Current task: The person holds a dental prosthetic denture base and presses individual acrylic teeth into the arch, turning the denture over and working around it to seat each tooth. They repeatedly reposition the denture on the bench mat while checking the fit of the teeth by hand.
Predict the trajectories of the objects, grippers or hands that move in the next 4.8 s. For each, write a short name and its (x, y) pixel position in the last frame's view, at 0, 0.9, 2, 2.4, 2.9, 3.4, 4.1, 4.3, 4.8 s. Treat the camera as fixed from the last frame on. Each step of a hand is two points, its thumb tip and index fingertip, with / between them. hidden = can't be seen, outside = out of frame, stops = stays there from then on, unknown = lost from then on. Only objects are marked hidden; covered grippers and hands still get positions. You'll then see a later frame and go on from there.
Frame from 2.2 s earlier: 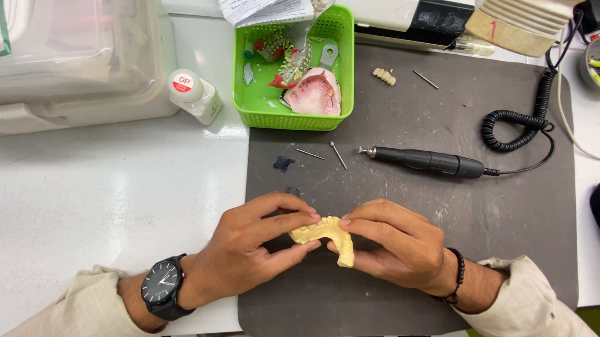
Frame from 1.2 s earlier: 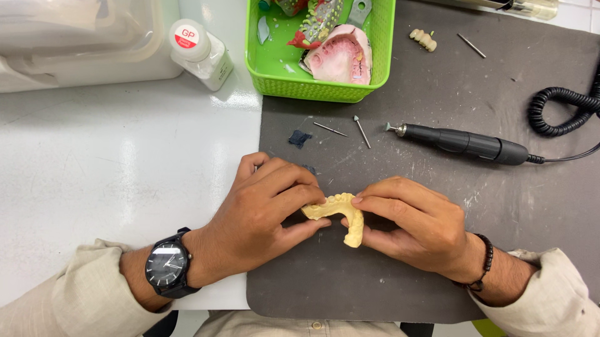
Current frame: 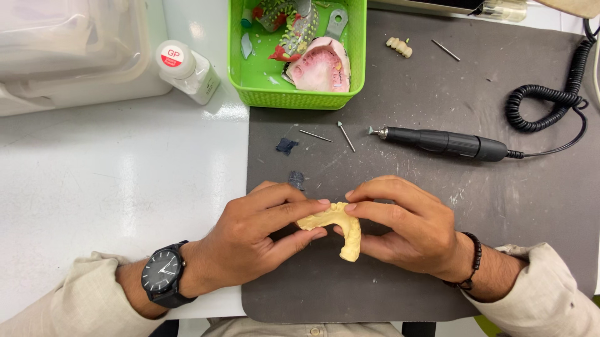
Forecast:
yellow dental arch model: (338, 215) (332, 226) (334, 215) (331, 210) (331, 209) (329, 208) (332, 212) (333, 211) (331, 226)
left hand: (321, 239)/(330, 203) (315, 231)/(328, 217) (317, 234)/(320, 204) (317, 237)/(317, 204) (316, 241)/(316, 206) (316, 236)/(317, 202) (318, 236)/(318, 202) (316, 233)/(314, 200) (307, 212)/(329, 226)
right hand: (334, 232)/(352, 206) (348, 247)/(341, 235) (334, 225)/(349, 203) (335, 225)/(345, 193) (335, 226)/(342, 194) (336, 222)/(341, 192) (332, 222)/(343, 196) (332, 221)/(346, 198) (340, 235)/(342, 227)

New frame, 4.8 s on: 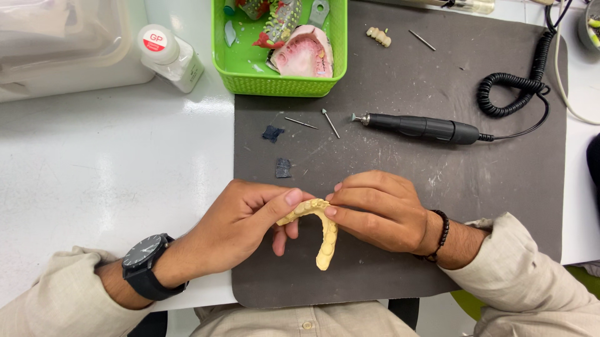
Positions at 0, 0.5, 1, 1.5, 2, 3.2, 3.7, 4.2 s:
yellow dental arch model: (319, 208) (319, 203) (309, 193) (305, 194) (306, 199) stops
left hand: (295, 195)/(317, 209) (300, 200)/(313, 200) (300, 206)/(308, 179) (299, 203)/(304, 181) (288, 208)/(302, 186) (300, 212)/(299, 201) (292, 216)/(304, 193) (293, 213)/(305, 198)
right hand: (327, 217)/(329, 207) (323, 210)/(324, 198) (329, 204)/(321, 182) (326, 214)/(319, 185) (325, 219)/(319, 193) stops

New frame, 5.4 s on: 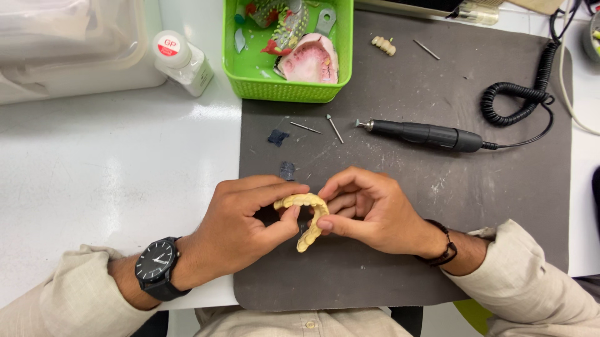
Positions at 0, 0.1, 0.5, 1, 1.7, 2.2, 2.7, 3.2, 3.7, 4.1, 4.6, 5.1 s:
yellow dental arch model: (312, 202) (310, 204) (314, 209) (313, 209) (329, 177) (312, 191) (308, 208) (309, 204) (308, 211) (314, 205) (328, 201) (320, 205)
left hand: (298, 210)/(305, 190) (295, 210)/(303, 190) (291, 209)/(305, 191) (291, 210)/(307, 192) (299, 202)/(312, 167) (302, 206)/(308, 183) (307, 224)/(311, 196) (296, 215)/(310, 187) (293, 218)/(306, 192) (294, 212)/(305, 183) (299, 216)/(316, 188) (298, 209)/(304, 178)
right hand: (326, 222)/(324, 196) (324, 226)/(320, 199) (320, 230)/(317, 202) (321, 230)/(318, 201) (350, 186)/(337, 167) (335, 213)/(329, 185) (326, 225)/(322, 194) (330, 223)/(324, 191) (323, 238)/(312, 200) (330, 221)/(315, 193) (343, 192)/(320, 190) (335, 216)/(314, 193)

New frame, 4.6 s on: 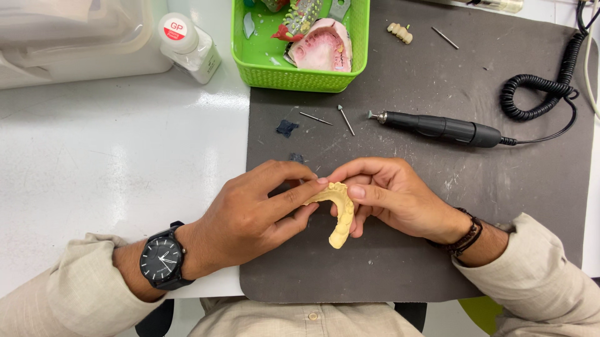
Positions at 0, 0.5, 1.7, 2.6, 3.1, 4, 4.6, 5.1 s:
yellow dental arch model: (337, 195) (330, 198) (340, 200) (341, 218) (348, 254) (318, 191) (326, 213) (317, 198)
left hand: (308, 210)/(326, 181) (308, 203)/(315, 171) (313, 216)/(330, 186) (318, 219)/(321, 193) (324, 245)/(341, 207) (305, 195)/(307, 158) (312, 218)/(325, 181) (311, 221)/(314, 167)
right hand: (354, 186)/(329, 183) (345, 211)/(323, 186) (350, 189)/(331, 184) (354, 196)/(331, 198) (342, 226)/(335, 219) (340, 207)/(330, 179) (335, 219)/(337, 193) (326, 230)/(333, 203)

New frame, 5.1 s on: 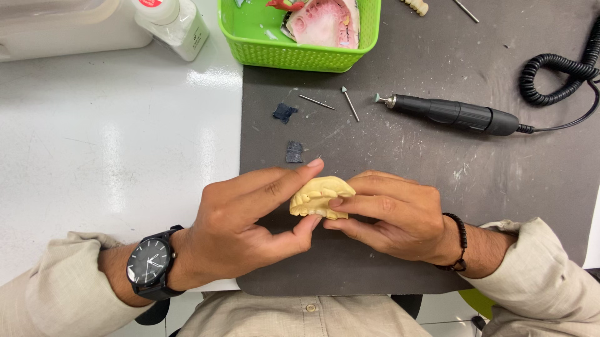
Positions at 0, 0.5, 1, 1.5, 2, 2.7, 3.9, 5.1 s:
yellow dental arch model: (319, 193) (320, 192) (311, 178) (306, 175) (323, 204) (323, 199) (323, 211) (320, 239)
left hand: (312, 217)/(317, 160) (311, 219)/(322, 160) (307, 210)/(320, 148) (305, 204)/(319, 140) (318, 214)/(329, 167) (312, 201)/(328, 178) (319, 225)/(320, 196) (325, 245)/(330, 203)
right hand: (328, 227)/(337, 199) (330, 230)/(330, 208) (328, 220)/(330, 193) (328, 213)/(333, 185) (331, 219)/(344, 193) (356, 199)/(350, 182) (336, 229)/(343, 198) (350, 240)/(355, 234)

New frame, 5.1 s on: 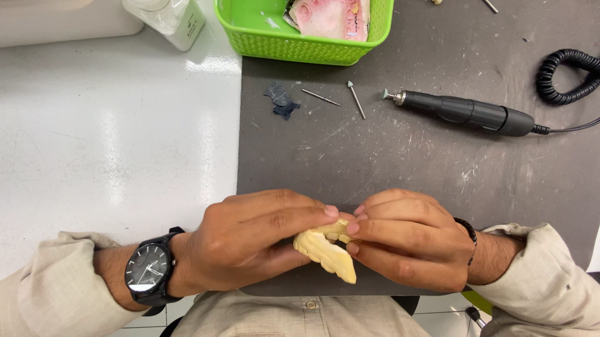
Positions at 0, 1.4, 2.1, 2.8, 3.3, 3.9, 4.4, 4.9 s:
yellow dental arch model: (321, 245) (324, 215) (364, 203) (354, 179) (341, 182) (321, 198) (322, 209) (338, 180)
left hand: (326, 252)/(333, 210) (320, 252)/(345, 160) (329, 246)/(344, 201) (312, 209)/(325, 176) (301, 189)/(308, 170) (319, 217)/(322, 174) (317, 221)/(330, 188) (312, 207)/(315, 165)
right hand: (352, 246)/(358, 241) (345, 253)/(383, 203) (347, 220)/(397, 243) (351, 204)/(378, 191) (357, 209)/(363, 197) (339, 203)/(355, 195) (331, 211)/(335, 181) (347, 204)/(347, 157)

